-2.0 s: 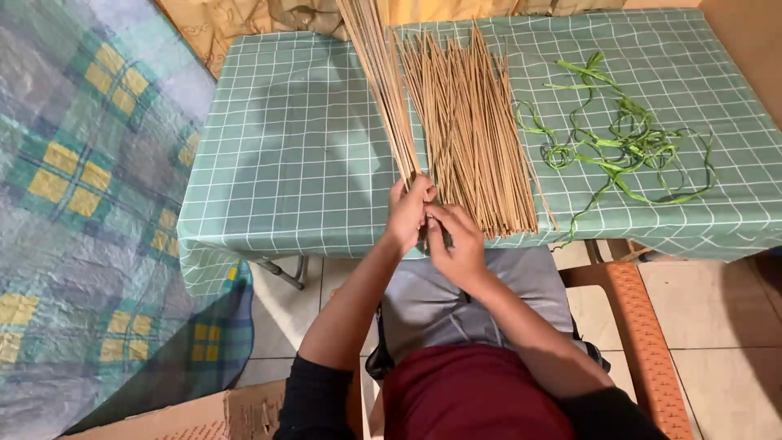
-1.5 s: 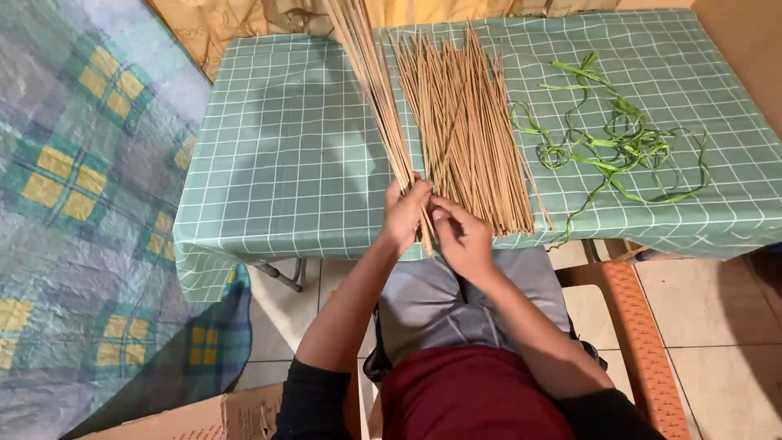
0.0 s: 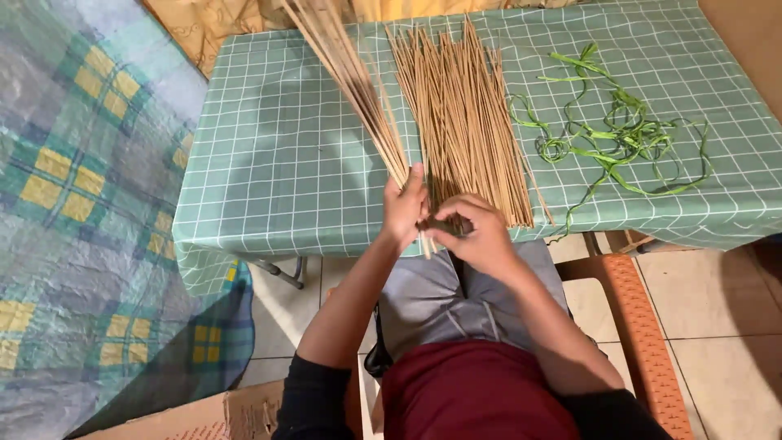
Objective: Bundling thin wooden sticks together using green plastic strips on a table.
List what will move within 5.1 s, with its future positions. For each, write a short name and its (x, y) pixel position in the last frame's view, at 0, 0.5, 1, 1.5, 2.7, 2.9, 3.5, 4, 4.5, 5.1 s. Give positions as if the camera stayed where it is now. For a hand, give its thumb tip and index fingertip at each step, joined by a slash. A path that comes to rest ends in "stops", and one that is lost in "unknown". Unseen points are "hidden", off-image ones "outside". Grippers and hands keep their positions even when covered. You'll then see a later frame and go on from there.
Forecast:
bundle of thin wooden sticks: (369, 110) (392, 108) (407, 107) (405, 103) (411, 106) (407, 106) (426, 103) (414, 100) (420, 101) (421, 99)
thin wooden stick: hidden hidden hidden hidden (499, 120) (473, 126) (432, 128) (427, 126) hidden hidden
left hand: (419, 164)/(414, 176) (435, 168)/(430, 184) (442, 170)/(443, 196) (439, 166)/(442, 200) (398, 163)/(431, 183) (410, 161)/(429, 181) (439, 186)/(435, 198) (434, 168)/(429, 184) (401, 162)/(435, 188) (415, 163)/(434, 189)
right hand: (432, 232)/(437, 218) (436, 247)/(450, 239) (444, 248)/(456, 231) (441, 244)/(453, 231) (496, 171)/(494, 148) (464, 189)/(466, 163) (427, 253)/(446, 245) (422, 268)/(428, 258) (423, 240)/(433, 231) (489, 199)/(490, 177)

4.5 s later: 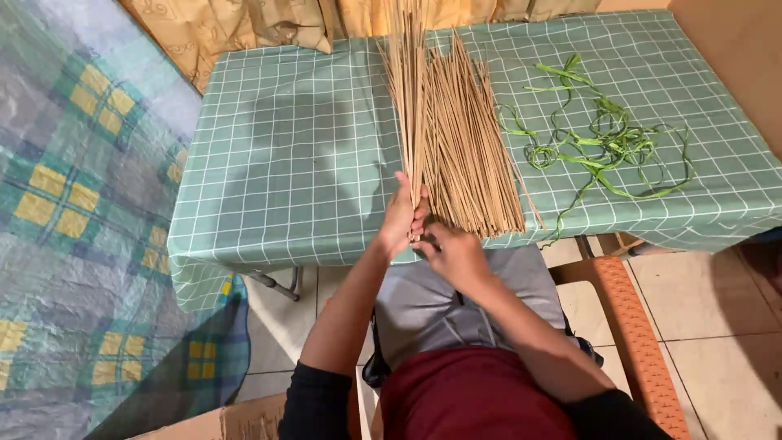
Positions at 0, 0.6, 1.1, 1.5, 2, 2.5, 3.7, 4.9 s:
bundle of thin wooden sticks: (411, 112) (412, 110) (410, 109) (410, 112) (407, 112) (383, 115) (410, 113) (411, 111)
thin wooden stick: hidden hidden (503, 132) (502, 132) (414, 123) hidden hidden hidden
thin wooden stick: hidden hidden hidden hidden hidden hidden (468, 144) (424, 127)
left hand: (394, 171)/(428, 196) (407, 172)/(427, 197) (405, 173)/(426, 198) (402, 173)/(427, 197) (439, 191)/(425, 203) (430, 184)/(419, 196) (438, 188)/(428, 200) (431, 181)/(430, 200)
right hand: (418, 248)/(427, 238) (481, 206)/(481, 184) (518, 178)/(526, 173) (507, 186)/(508, 207) (414, 243)/(413, 247) (415, 258)/(421, 250) (467, 204)/(472, 180) (427, 219)/(435, 205)

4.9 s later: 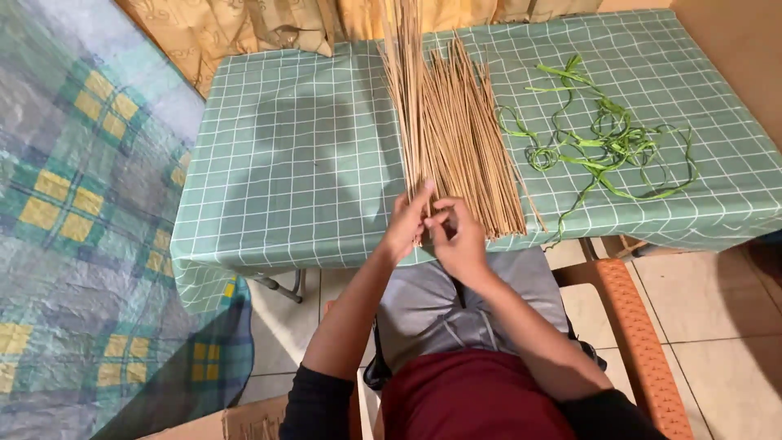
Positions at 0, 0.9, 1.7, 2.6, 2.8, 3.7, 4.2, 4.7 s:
thin wooden stick: hidden hidden hidden (492, 119) (429, 131) (385, 123) hidden hidden
left hand: (431, 183)/(430, 201) (435, 187)/(431, 200) (425, 181)/(426, 211) (425, 179)/(425, 213) (423, 178)/(426, 215) (438, 201)/(434, 203) (437, 192)/(430, 205) (434, 189)/(427, 205)
right hand: (427, 220)/(435, 206) (427, 254)/(451, 249) (447, 207)/(455, 207) (494, 193)/(490, 170) (448, 209)/(448, 194) (477, 206)/(488, 193) (484, 209)/(485, 205) (513, 191)/(513, 166)

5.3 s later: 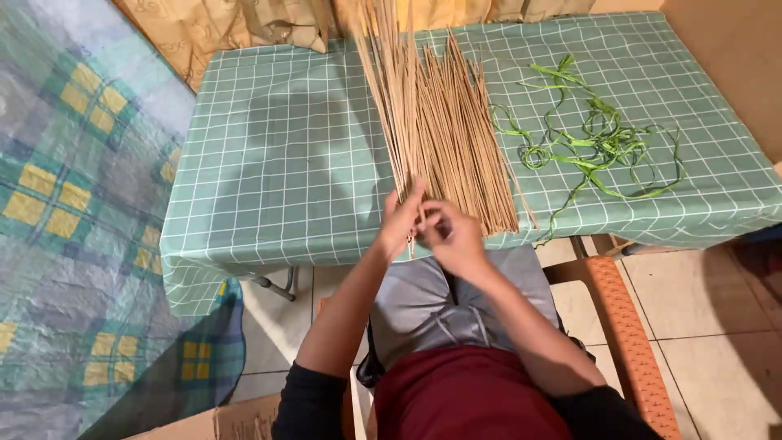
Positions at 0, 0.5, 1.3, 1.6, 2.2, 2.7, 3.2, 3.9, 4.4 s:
thin wooden stick: hidden hidden hidden hidden (496, 129) (409, 131) hidden hidden hidden
thin wooden stick: (475, 179) (475, 179) (475, 179) (475, 179) (475, 179) (475, 179) (475, 179) (481, 175) (492, 147)
left hand: (418, 179)/(410, 193) (426, 181)/(424, 196) (426, 183)/(423, 198) (429, 183)/(421, 200) (430, 183)/(421, 203) (430, 188)/(426, 199) stops
right hand: (426, 226)/(421, 205) (412, 268)/(429, 235) (459, 208)/(472, 202) (473, 215)/(474, 195) (505, 182)/(508, 158) (421, 225)/(429, 220) (468, 236)/(493, 244) (487, 253)/(497, 252) (503, 215)/(503, 194)

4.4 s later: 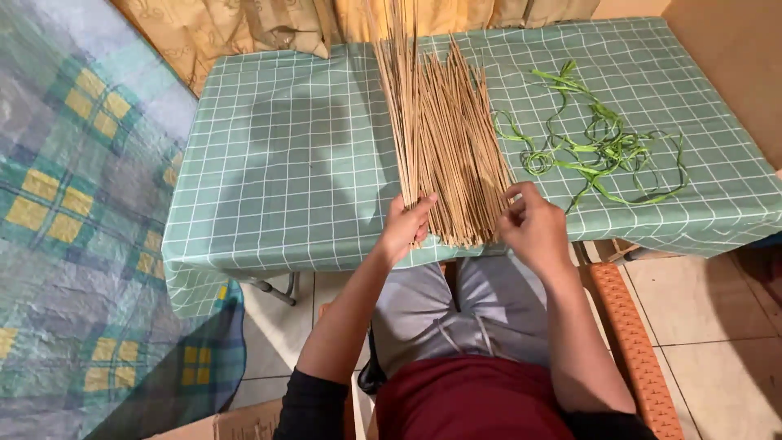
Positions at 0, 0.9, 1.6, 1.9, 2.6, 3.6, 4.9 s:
thin wooden stick: (496, 159) (478, 121) (412, 138) hidden hidden hidden hidden
right hand: (505, 222)/(505, 200) (472, 214)/(480, 184) (419, 268)/(431, 250) (421, 253)/(434, 248) (462, 201)/(471, 185) (435, 213)/(440, 212) (457, 218)/(464, 204)

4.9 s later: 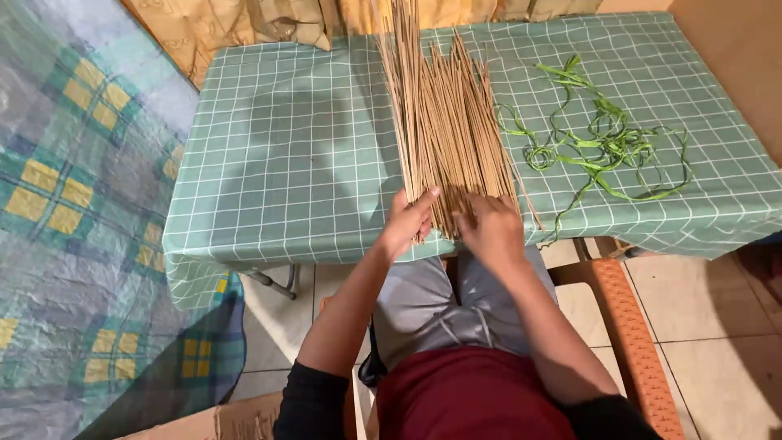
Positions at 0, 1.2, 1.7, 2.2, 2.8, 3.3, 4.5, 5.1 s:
bundle of thin wooden sticks: (407, 115) (402, 114) (391, 118) (389, 117) (410, 117) (408, 117) (399, 117) (389, 117)
thin wooden stick: hidden (442, 139) (401, 131) hidden hidden hidden hidden hidden
thin wooden stick: hidden hidden hidden hidden hidden (499, 142) (409, 132) hidden
left hand: (437, 191)/(429, 200) (425, 177)/(426, 200) (427, 185)/(419, 196) (428, 180)/(420, 193) (439, 190)/(428, 204) (439, 191)/(426, 198) (430, 202)/(420, 201) (435, 189)/(428, 200)
right hand: (457, 215)/(465, 201) (445, 224)/(450, 202) (416, 249)/(423, 216) (425, 257)/(424, 218) (487, 209)/(501, 193) (508, 205)/(511, 177) (432, 236)/(429, 217) (421, 247)/(431, 236)

